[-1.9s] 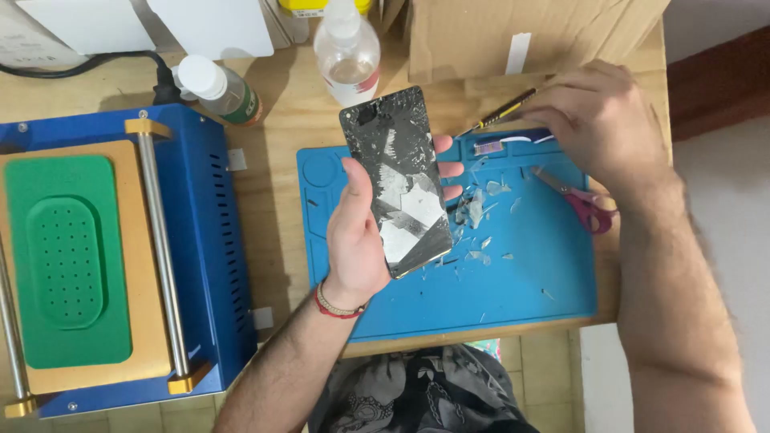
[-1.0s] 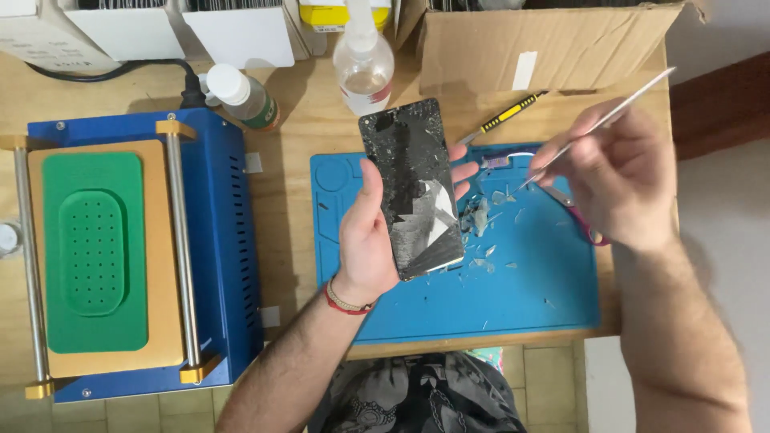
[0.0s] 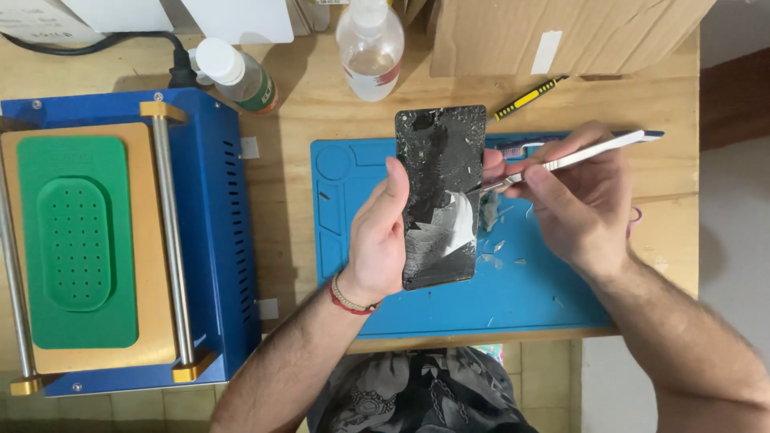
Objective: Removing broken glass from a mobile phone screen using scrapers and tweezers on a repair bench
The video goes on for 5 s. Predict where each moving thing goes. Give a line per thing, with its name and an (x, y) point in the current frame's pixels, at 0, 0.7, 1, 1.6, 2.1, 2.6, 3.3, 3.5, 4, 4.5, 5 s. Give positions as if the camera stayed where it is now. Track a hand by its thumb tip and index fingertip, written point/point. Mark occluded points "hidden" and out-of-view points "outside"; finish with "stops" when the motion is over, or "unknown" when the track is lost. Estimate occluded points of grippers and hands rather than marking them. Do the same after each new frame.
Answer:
black phone with shattered screen: (440, 197) (441, 202) (442, 202) (442, 205) (434, 209) (425, 202) (431, 206) (431, 208) (432, 212) (424, 205) (400, 192)
silver metal scalpel: (557, 162) (545, 164) (543, 164) (539, 162) (530, 170) (558, 158) (543, 170) (539, 172) (532, 175) (530, 175) (544, 164)
left hand: (402, 196)/(397, 164) (400, 191)/(402, 157) (404, 193)/(403, 158) (440, 178)/(472, 147) (455, 173)/(426, 208) (440, 166)/(445, 176) (449, 171)/(437, 201) (450, 173)/(437, 201) (452, 175)/(431, 206) (439, 167)/(438, 177) (408, 152)/(421, 156)
right hand: (534, 173)/(553, 160) (528, 175)/(539, 168) (528, 174)/(536, 169) (516, 176)/(519, 160) (511, 175)/(512, 187) (545, 155)/(523, 176) (511, 178)/(512, 184) (507, 183)/(508, 186) (500, 192)/(506, 193) (500, 192)/(505, 195) (518, 177)/(523, 184)

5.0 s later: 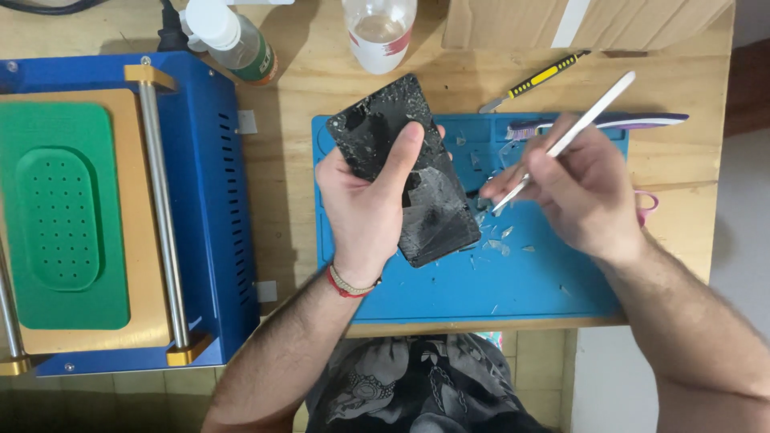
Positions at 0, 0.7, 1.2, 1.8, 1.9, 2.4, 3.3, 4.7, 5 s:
black phone with shattered screen: (405, 171) (422, 178) (437, 189) (440, 188) (440, 187) (443, 183) (417, 175) (440, 198) (442, 199)
silver metal scalpel: (562, 144) (515, 213) (532, 200) (513, 201) (509, 202) (500, 189) (572, 133) (555, 145) (551, 146)
left hand: (415, 127)/(429, 132) (443, 160)/(442, 152) (460, 177)/(465, 174) (464, 177)/(466, 171) (463, 175)/(465, 167) (464, 173)/(465, 174) (419, 146)/(424, 137) (459, 154)/(443, 188) (465, 156)/(451, 183)
right hand: (533, 158)/(537, 166) (465, 204)/(474, 189) (468, 191)/(483, 192) (481, 191)/(486, 193) (483, 192)/(488, 195) (488, 182)/(492, 183) (539, 136)/(538, 142) (547, 148)/(545, 145) (543, 150)/(540, 150)

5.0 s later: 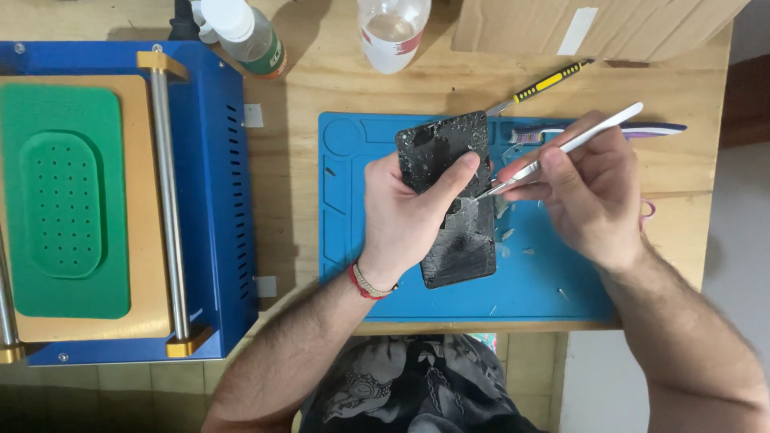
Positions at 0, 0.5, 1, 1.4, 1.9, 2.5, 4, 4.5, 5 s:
black phone with shattered screen: (450, 200) (449, 197) (395, 160) (441, 184) (449, 185) (435, 173) (442, 192) stops
silver metal scalpel: (557, 152) (555, 152) (559, 148) (538, 220) (537, 219) (511, 211) (551, 159) (548, 164) (549, 167)
left hand: (474, 157)/(460, 184) (470, 153)/(443, 189) (398, 123)/(402, 115) (467, 169)/(464, 164) (472, 174)/(474, 172) (452, 145)/(453, 156) (466, 149)/(465, 162) (459, 144)/(451, 169) (458, 145)/(439, 173)
right hand: (549, 155)/(546, 155) (548, 153)/(543, 154) (558, 147)/(551, 147) (487, 201)/(496, 190) (475, 199)/(487, 193) (498, 186)/(500, 184) (547, 155)/(528, 162) (544, 159)/(526, 171) (541, 164)/(524, 175)

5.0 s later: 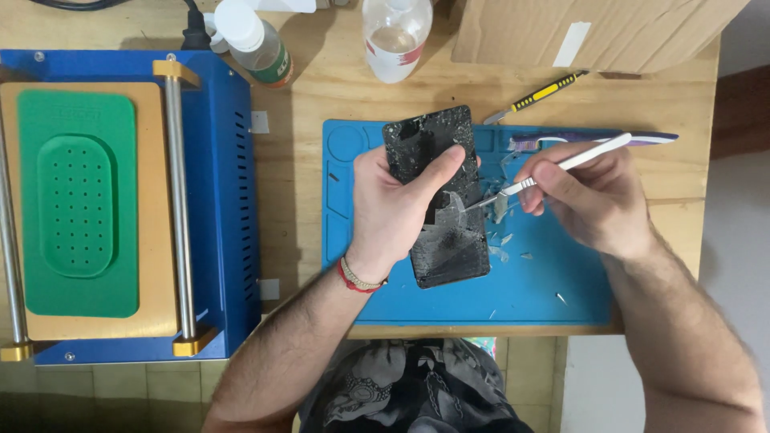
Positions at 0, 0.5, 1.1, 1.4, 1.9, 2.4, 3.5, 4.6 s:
black phone with shattered screen: (439, 196) (416, 174) (438, 182) (443, 183) (446, 187) (449, 189) (439, 177) (449, 193)
silver metal scalpel: (547, 173) (540, 169) (531, 210) (524, 210) (508, 209) (518, 212) (548, 179) (633, 172)
left hand: (460, 152)/(441, 179) (416, 129)/(420, 130) (460, 168)/(460, 168) (472, 160)/(467, 167) (473, 165)/(471, 169) (474, 169)/(472, 173) (456, 150)/(457, 155) (467, 151)/(467, 158)
right hand: (540, 170)/(523, 181) (540, 164)/(516, 172) (474, 201)/(487, 196) (475, 197)/(483, 196) (476, 190)/(481, 193) (476, 193)/(483, 196) (524, 162)/(520, 171) (668, 141)/(589, 176)

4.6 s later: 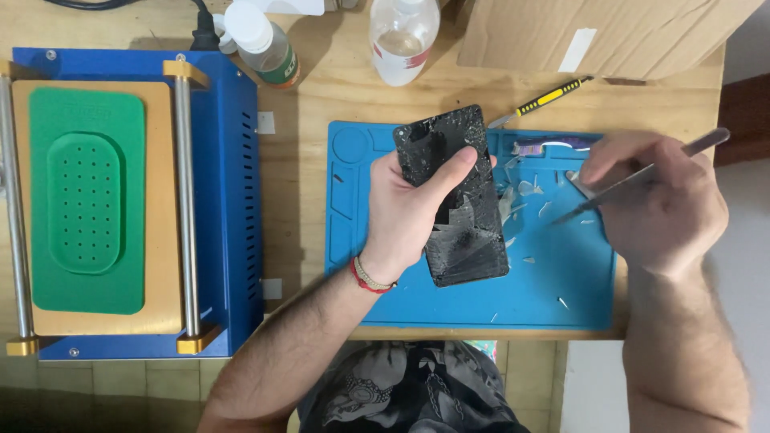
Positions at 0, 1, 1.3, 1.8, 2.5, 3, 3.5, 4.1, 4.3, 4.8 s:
black phone with shattered screen: (454, 196) (448, 198) (449, 200) (451, 213) (446, 207) (442, 197) (443, 202) (447, 194) (451, 195) (456, 200)
silver metal scalpel: (638, 178) (545, 176) (547, 175) (544, 181) (538, 184) (536, 176) (536, 180) (541, 173) (542, 171) (551, 171)
left hand: (472, 155)/(473, 162) (468, 154)/(466, 162) (470, 155)/(458, 170) (479, 167)/(461, 189) (475, 161)/(479, 171) (443, 145)/(452, 150) (461, 154)/(447, 172) (469, 151)/(463, 144) (463, 152)/(457, 146) (463, 158)/(458, 151)
right hand: (673, 147)/(594, 181) (543, 178)/(525, 173) (543, 178)/(525, 173) (540, 179)/(522, 184) (532, 184)/(515, 189) (532, 174)/(514, 175) (530, 182)/(513, 183) (504, 192)/(506, 182) (520, 185)/(519, 183) (522, 186)/(522, 184)

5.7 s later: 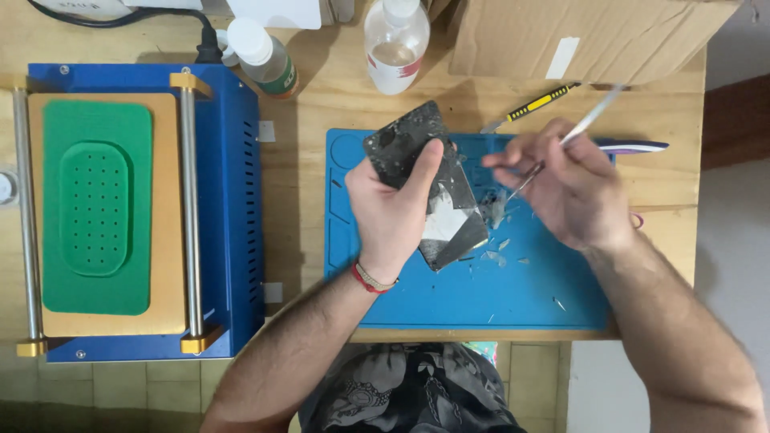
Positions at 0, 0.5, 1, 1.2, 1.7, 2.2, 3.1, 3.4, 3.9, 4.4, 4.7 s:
black phone with shattered screen: (430, 186) (427, 186) (430, 185) (430, 183) (383, 158) (446, 203) (430, 191) (411, 178) (425, 184) (435, 193) (429, 188)
silver metal scalpel: (562, 144) (498, 212) (496, 214) (480, 224) (518, 189) (595, 167) (542, 167) (567, 166) (579, 219) (534, 182) (542, 176)
left hand: (436, 144)/(433, 137) (441, 170)/(442, 168) (454, 156)/(454, 183) (451, 154)/(455, 180) (384, 122)/(380, 120) (467, 166)/(466, 170) (451, 153)/(443, 164) (421, 139)/(421, 131) (437, 149)/(436, 149) (466, 151)/(459, 154) (447, 149)/(443, 147)
right hand: (552, 138)/(536, 160) (459, 203)/(467, 197) (458, 204)/(467, 206) (465, 202)/(469, 205) (484, 202)/(499, 198) (589, 167)/(540, 190) (526, 171)/(506, 175) (543, 167)/(534, 167) (552, 208)/(537, 207) (506, 197)/(492, 184) (496, 186)/(507, 181)

